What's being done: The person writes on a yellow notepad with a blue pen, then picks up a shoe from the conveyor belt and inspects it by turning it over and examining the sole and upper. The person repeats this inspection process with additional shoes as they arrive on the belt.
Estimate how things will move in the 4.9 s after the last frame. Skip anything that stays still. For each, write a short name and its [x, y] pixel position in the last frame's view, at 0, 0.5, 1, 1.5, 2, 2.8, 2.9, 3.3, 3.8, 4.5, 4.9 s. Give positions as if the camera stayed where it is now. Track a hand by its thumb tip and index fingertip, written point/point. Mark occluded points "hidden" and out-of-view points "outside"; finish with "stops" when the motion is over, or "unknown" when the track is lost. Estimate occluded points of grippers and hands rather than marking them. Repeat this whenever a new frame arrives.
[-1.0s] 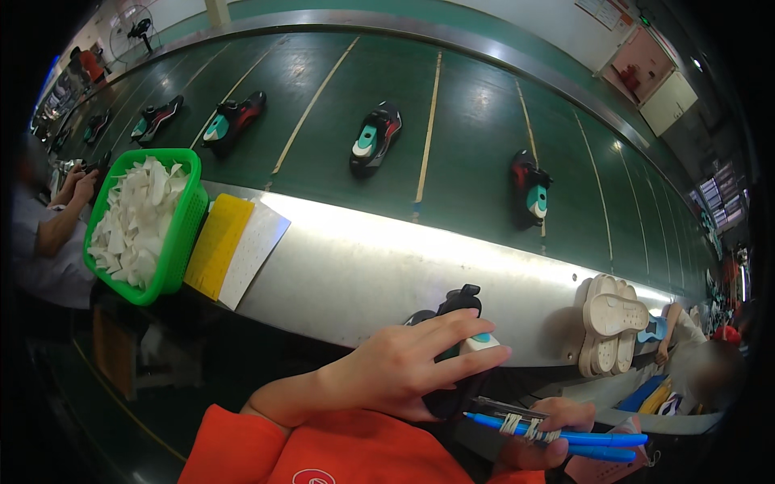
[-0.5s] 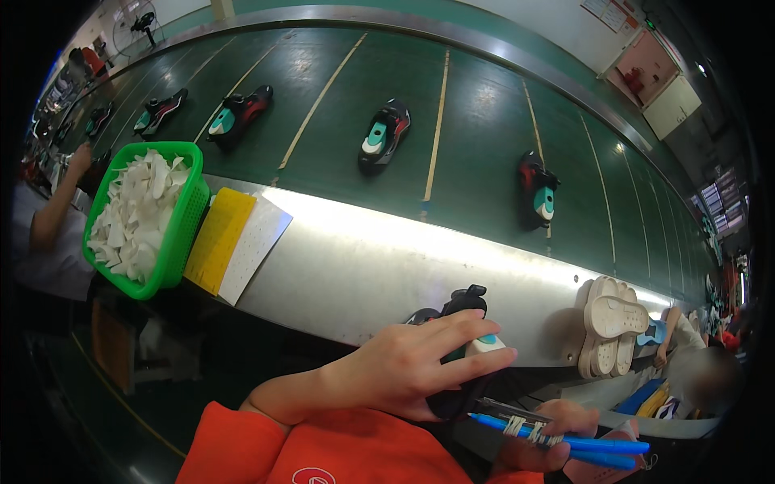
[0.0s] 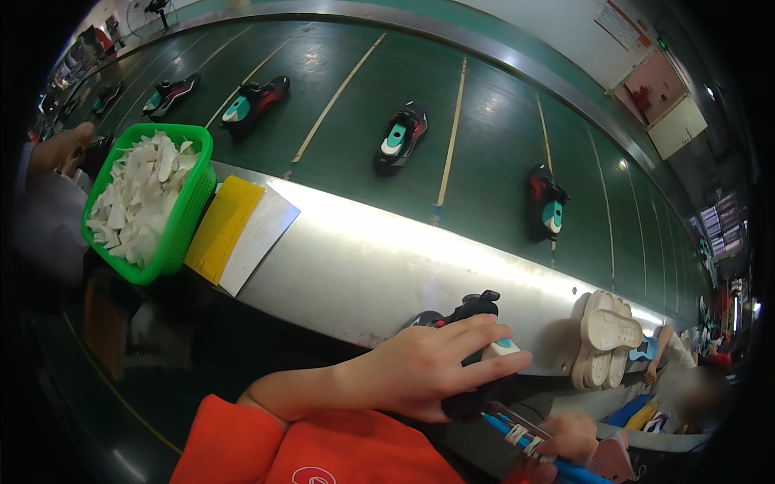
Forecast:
black and red shoe with teal last: [467, 348] [453, 322] [524, 234] [541, 203] stops
black and red shoe with teal last: [402, 136] [402, 136] [402, 136] [402, 136] [402, 136] [396, 271] [402, 275] [388, 273] [427, 334] [447, 325] [449, 325]
bundle of blue pens tied with rubber bands: [539, 448] [554, 388] [535, 343] [541, 339] [534, 339] [530, 338] [530, 339] [532, 337] [542, 337] [520, 391] [522, 392]
left hand: [475, 397]/[525, 355] [445, 382]/[478, 392] [478, 320]/[510, 293] [536, 394]/[567, 371] [475, 230]/[462, 164] [390, 333]/[359, 273] [397, 350]/[365, 280] [408, 221]/[395, 214] [458, 340]/[461, 308] [473, 332]/[485, 296] [474, 333]/[486, 296]
right hand: [521, 469]/[538, 449] [580, 383]/[568, 375] [552, 341]/[542, 335] [553, 337]/[544, 330] [555, 337]/[545, 331] [552, 335]/[543, 328] [553, 338]/[543, 330] [544, 329]/[542, 328] [546, 326]/[552, 327] [496, 382]/[550, 394] [508, 392]/[550, 396]

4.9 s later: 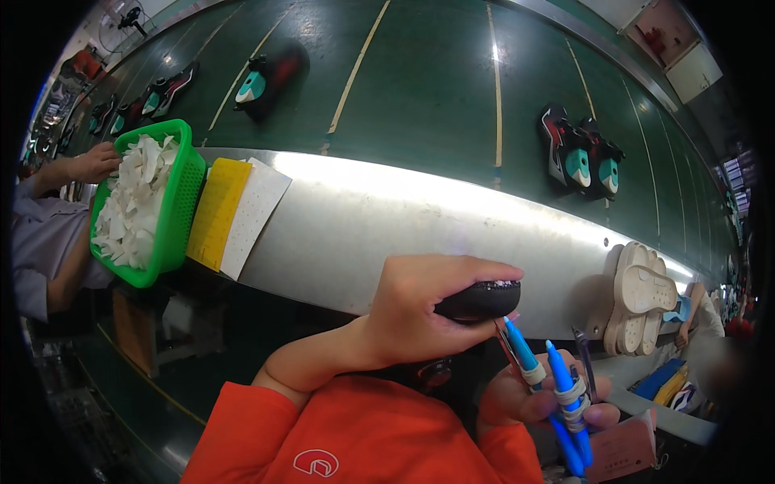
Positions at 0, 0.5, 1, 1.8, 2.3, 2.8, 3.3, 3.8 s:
black and red shoe with teal last: [470, 310] [489, 329] [484, 341] [411, 263] [406, 273] [413, 334] [420, 341] [419, 337]
bundle of blue pens tied with rubber bands: [553, 390] [585, 395] [578, 405] [550, 361] [538, 347] [560, 394] [539, 430] [536, 429]
left hand: [502, 314]/[515, 271] [506, 333]/[529, 295] [503, 338]/[523, 309] [430, 207]/[409, 178] [401, 358]/[412, 367] [426, 372]/[465, 316] [441, 387]/[473, 318] [442, 387]/[475, 317]
right hand: [537, 392]/[585, 394] [594, 377]/[616, 381] [589, 400]/[627, 399] [585, 363]/[561, 346] [564, 337]/[542, 330] [595, 402]/[574, 382] [563, 457]/[538, 417] [554, 450]/[549, 419]

